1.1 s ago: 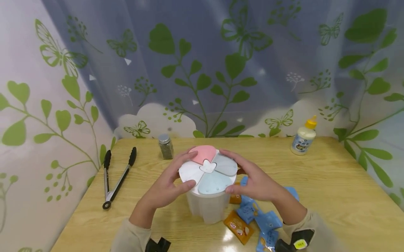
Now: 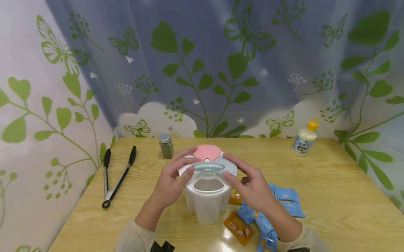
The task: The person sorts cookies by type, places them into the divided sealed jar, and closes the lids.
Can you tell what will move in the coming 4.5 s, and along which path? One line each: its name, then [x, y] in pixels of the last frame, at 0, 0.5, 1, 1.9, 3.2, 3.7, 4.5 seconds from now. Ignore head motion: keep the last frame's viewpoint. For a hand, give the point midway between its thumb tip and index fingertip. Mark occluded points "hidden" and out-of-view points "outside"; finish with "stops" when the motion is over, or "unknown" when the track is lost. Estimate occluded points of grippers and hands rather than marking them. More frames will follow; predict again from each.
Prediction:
blue cookie packet: [286, 194] [286, 194] [286, 194] [286, 193] [284, 171] [274, 164] [237, 161]
right hand: [223, 164] [225, 162] [246, 159] [281, 184] [275, 163] [270, 156] [242, 154]

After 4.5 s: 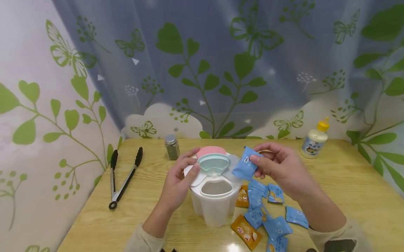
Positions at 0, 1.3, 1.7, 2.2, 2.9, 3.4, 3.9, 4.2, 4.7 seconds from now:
blue cookie packet with biscuit picture: [275, 194] [275, 194] [275, 194] [275, 194] [275, 193] [276, 192] [276, 186] [273, 184] [272, 181]
right hand: [250, 156] [247, 167] [267, 167] [273, 178] [273, 186] [272, 188] [273, 182] [272, 181] [272, 177]

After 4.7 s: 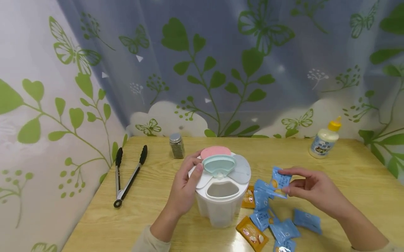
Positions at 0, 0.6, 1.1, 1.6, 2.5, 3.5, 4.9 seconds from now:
blue cookie packet with biscuit picture: [280, 183] [257, 171] [232, 177] hidden hidden hidden hidden
blue cookie packet: [307, 221] [307, 221] [307, 221] [307, 221] [307, 221] [305, 219] [301, 196]
right hand: [280, 179] [261, 164] [237, 172] [241, 176] [277, 187] [297, 215] [295, 182]

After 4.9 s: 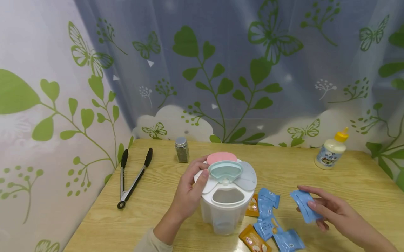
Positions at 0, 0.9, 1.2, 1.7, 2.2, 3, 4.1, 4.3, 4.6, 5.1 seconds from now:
blue cookie packet: [307, 206] [283, 198] [270, 184] [238, 176] [234, 191] hidden hidden hidden hidden hidden
right hand: [300, 191] [280, 186] [268, 175] [243, 169] [237, 183] [271, 178] [267, 188] [266, 189] [266, 187] [270, 184]

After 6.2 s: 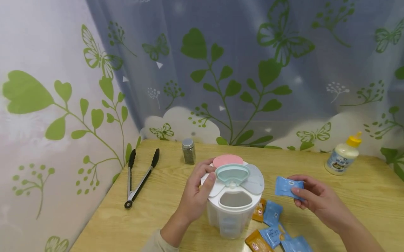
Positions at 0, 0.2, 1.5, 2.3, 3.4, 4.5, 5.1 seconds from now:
blue cookie packet: [289, 188] [289, 188] [244, 191] hidden hidden hidden hidden
blue cookie packet: [273, 213] [273, 213] [273, 213] [273, 213] [272, 213] [274, 208] [280, 202]
right hand: [287, 181] [289, 180] [250, 183] [271, 189] [271, 196] [270, 198] [278, 191]

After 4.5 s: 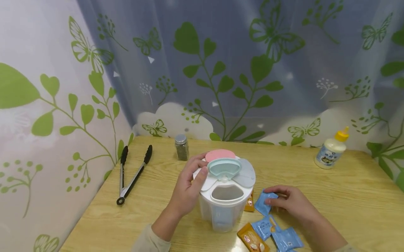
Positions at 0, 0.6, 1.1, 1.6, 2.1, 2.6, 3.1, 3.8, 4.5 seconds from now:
blue cookie packet: [266, 202] [271, 196] [271, 199] [269, 200] [243, 178] [234, 181] hidden hidden hidden
right hand: [262, 192] [269, 185] [272, 186] [271, 186] [248, 168] [241, 169] [242, 173] [269, 186] [284, 217]

